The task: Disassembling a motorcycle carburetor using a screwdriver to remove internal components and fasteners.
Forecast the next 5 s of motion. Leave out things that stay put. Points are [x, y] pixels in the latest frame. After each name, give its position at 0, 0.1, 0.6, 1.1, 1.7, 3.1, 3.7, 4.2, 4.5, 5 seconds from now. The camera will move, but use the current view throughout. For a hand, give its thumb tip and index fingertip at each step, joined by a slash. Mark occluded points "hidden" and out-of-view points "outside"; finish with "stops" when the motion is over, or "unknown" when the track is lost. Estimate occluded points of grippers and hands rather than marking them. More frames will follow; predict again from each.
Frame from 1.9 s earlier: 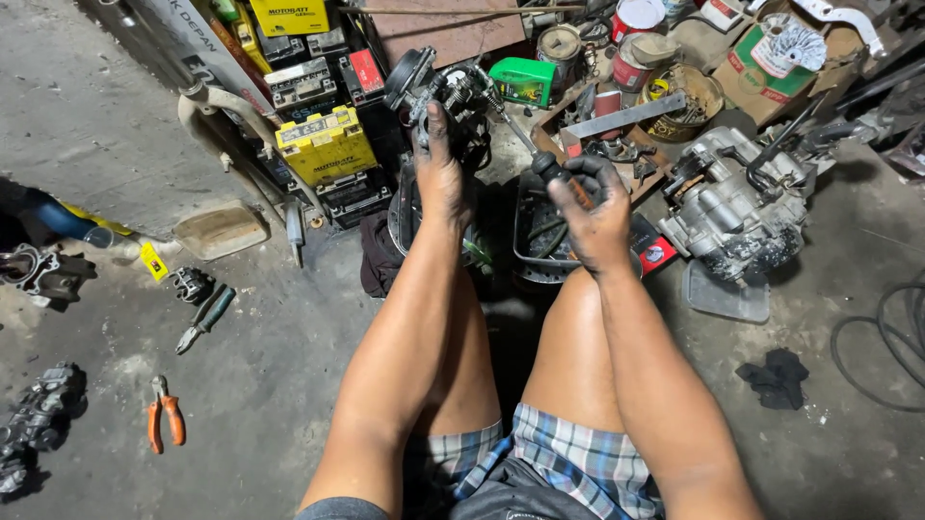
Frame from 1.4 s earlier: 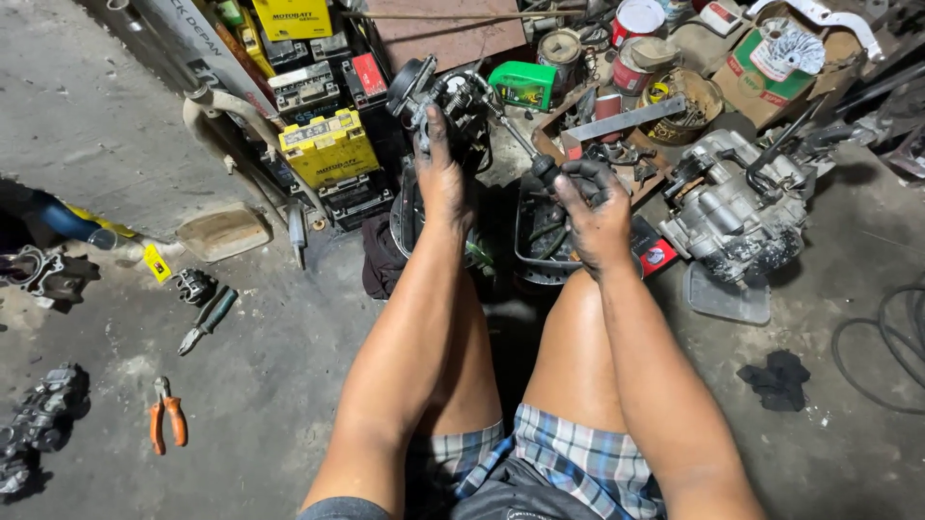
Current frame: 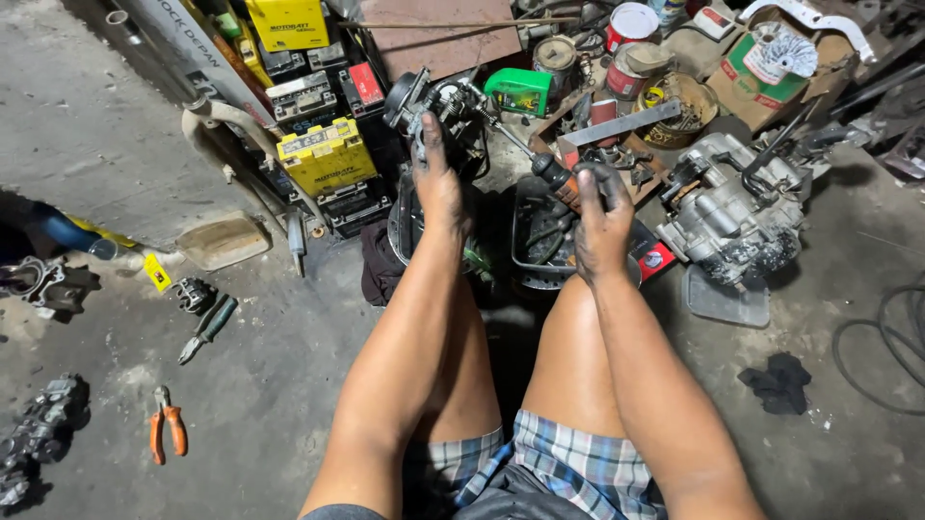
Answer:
metal motorcycle carburetor: [444, 114] [443, 115] [441, 120] [438, 115] [450, 123] [454, 136] [458, 137] [464, 142] stops
orange and black screwdriver: [548, 168] [547, 165] [542, 170] [538, 177] [553, 195] [546, 206] [545, 210] [544, 215] stops
left hand: [425, 116]/[421, 127] [424, 114]/[422, 126] [421, 114]/[414, 139] [423, 111]/[411, 137] [445, 123]/[423, 153] [456, 134]/[428, 156] [452, 134]/[428, 160] [458, 138]/[435, 162] [465, 145]/[430, 163] [464, 149]/[435, 170]
right hand: [584, 173]/[578, 169] [578, 178]/[587, 169] [557, 188]/[573, 172] [538, 202]/[558, 181] [562, 208]/[576, 189] [541, 220]/[557, 192] [536, 221]/[546, 205] [531, 222]/[538, 205] [533, 227]/[538, 203] [528, 231]/[535, 202]

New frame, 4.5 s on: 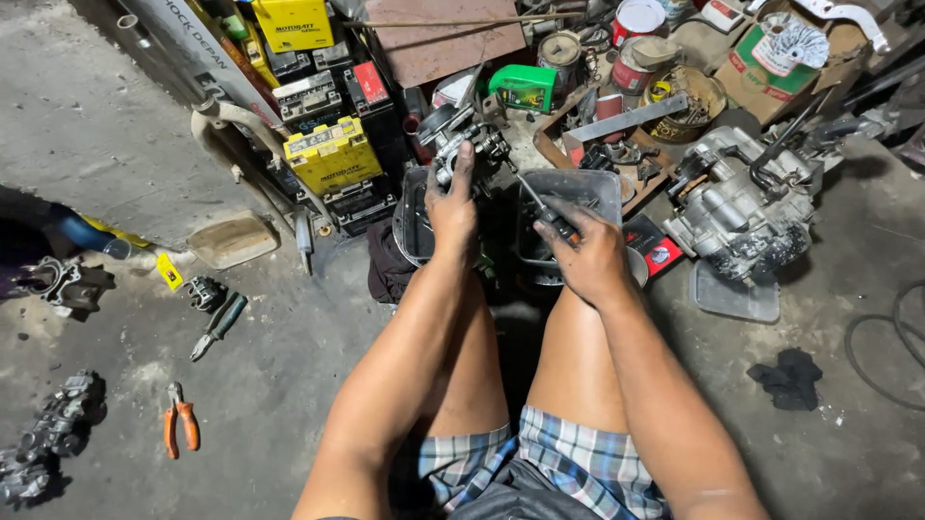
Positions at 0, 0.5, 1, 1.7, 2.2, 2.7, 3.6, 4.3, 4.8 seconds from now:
metal motorcycle carburetor: [470, 142] [470, 143] [471, 145] [469, 143] [461, 147] [487, 157] [496, 163] stops
left hand: [471, 148]/[436, 165] [469, 152]/[441, 171] [470, 156]/[439, 175] [470, 152]/[436, 167] [452, 152]/[436, 174] [485, 150]/[460, 166] [493, 157]/[460, 165] stops
right hand: [539, 229]/[544, 205] [534, 233]/[541, 203] [538, 231]/[536, 208] [531, 236]/[537, 212] [536, 226]/[542, 232] [544, 173]/[536, 189] [537, 184]/[540, 208] [526, 195]/[532, 211] [527, 195]/[529, 207]

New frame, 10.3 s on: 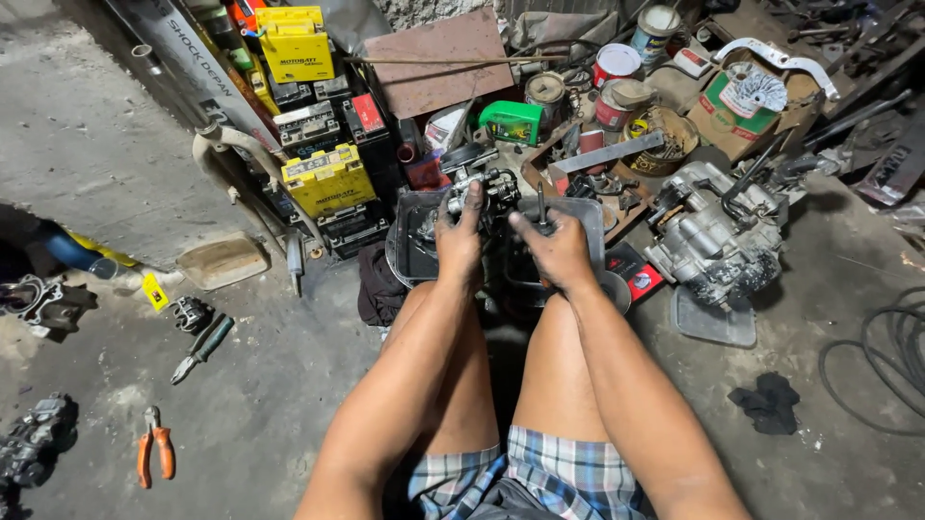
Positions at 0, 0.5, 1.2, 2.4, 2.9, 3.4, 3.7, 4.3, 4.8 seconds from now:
right hand: [521, 216]/[532, 229] [516, 218]/[530, 234] [514, 209]/[526, 224] [510, 209]/[528, 227] [509, 213]/[524, 222] [515, 210]/[532, 208] [529, 204]/[526, 221] [523, 207]/[524, 215] [529, 203]/[521, 228]

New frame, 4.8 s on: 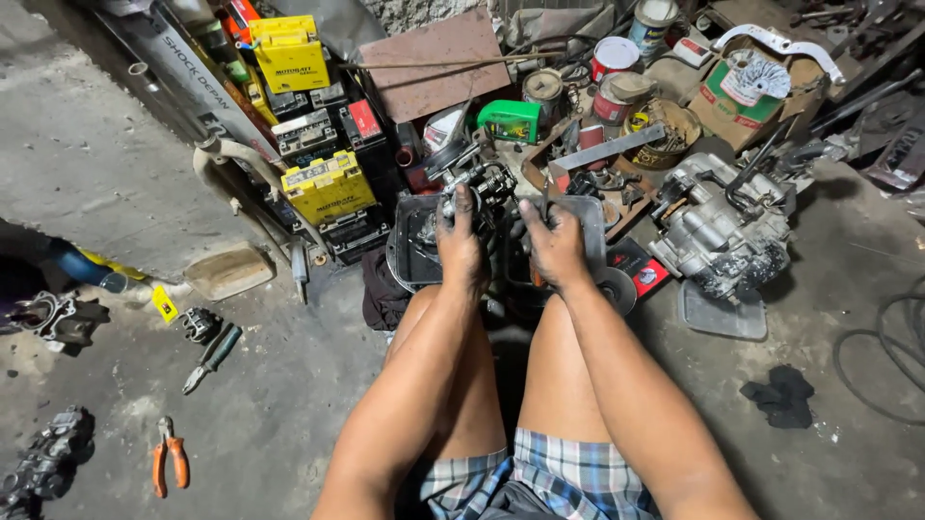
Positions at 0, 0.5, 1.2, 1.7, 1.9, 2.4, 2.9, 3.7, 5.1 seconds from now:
metal motorcycle carburetor: [474, 179] [474, 181] [470, 181] [457, 181] [457, 182] [455, 180] [463, 182] [459, 180] [452, 185]
orange and black screwdriver: [546, 227] [546, 228] [545, 226] [557, 220] [558, 220] [559, 218] [565, 218] [549, 225] [552, 210]
black adjuster screw with spring: hidden hidden hidden [543, 194] [544, 193] [537, 191] [542, 193] [524, 207] hidden
left hand: [453, 187]/[441, 200] [450, 190]/[438, 202] [449, 193]/[444, 197] [429, 184]/[438, 185] [431, 184]/[443, 184] [431, 184]/[446, 182] [432, 188]/[456, 187] [424, 186]/[436, 178] [416, 187]/[434, 181]
right hand: [523, 205]/[516, 230] [521, 206]/[523, 229] [513, 212]/[524, 208] [524, 202]/[544, 195] [523, 202]/[542, 192] [532, 202]/[545, 190] [535, 201]/[550, 187] [512, 209]/[522, 206] [536, 218]/[544, 201]

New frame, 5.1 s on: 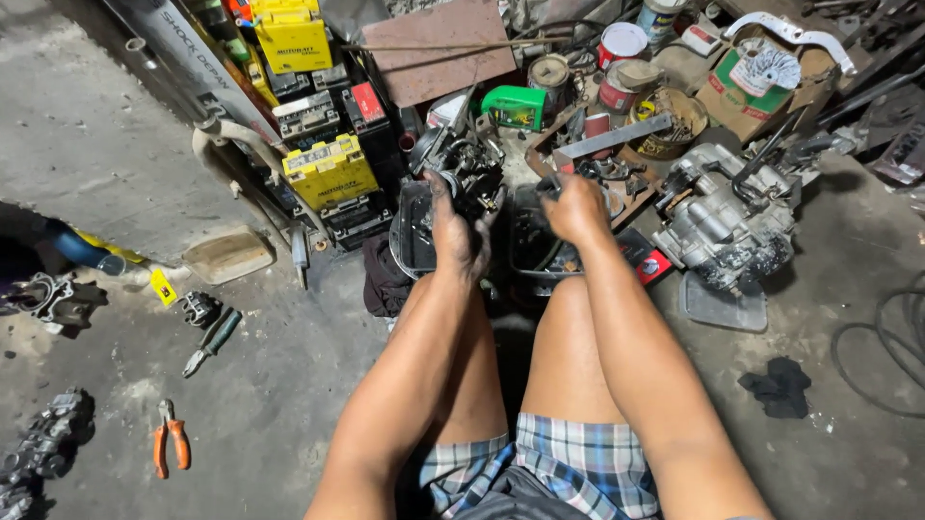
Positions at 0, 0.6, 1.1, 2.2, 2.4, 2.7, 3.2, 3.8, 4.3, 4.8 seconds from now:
orange and black screwdriver: [561, 195] [549, 207] [546, 209] [552, 214] [562, 204] [561, 197] [554, 196] [553, 190] [536, 200] [523, 201]
left hand: [424, 167]/[442, 162] [426, 168]/[447, 162] [423, 170]/[446, 164] [422, 166]/[463, 158] [423, 171]/[465, 166] [421, 177]/[465, 171] [413, 166]/[462, 158] [410, 164]/[464, 154] [430, 183]/[445, 192] [422, 188]/[426, 188]
right hand: [544, 203]/[553, 186] [547, 211]/[542, 193] [555, 211]/[553, 209] [543, 217]/[542, 207] [543, 205]/[559, 190] [547, 197]/[568, 175] [534, 200]/[554, 177] [548, 193]/[549, 186] [525, 203]/[538, 185] [510, 206]/[531, 184]

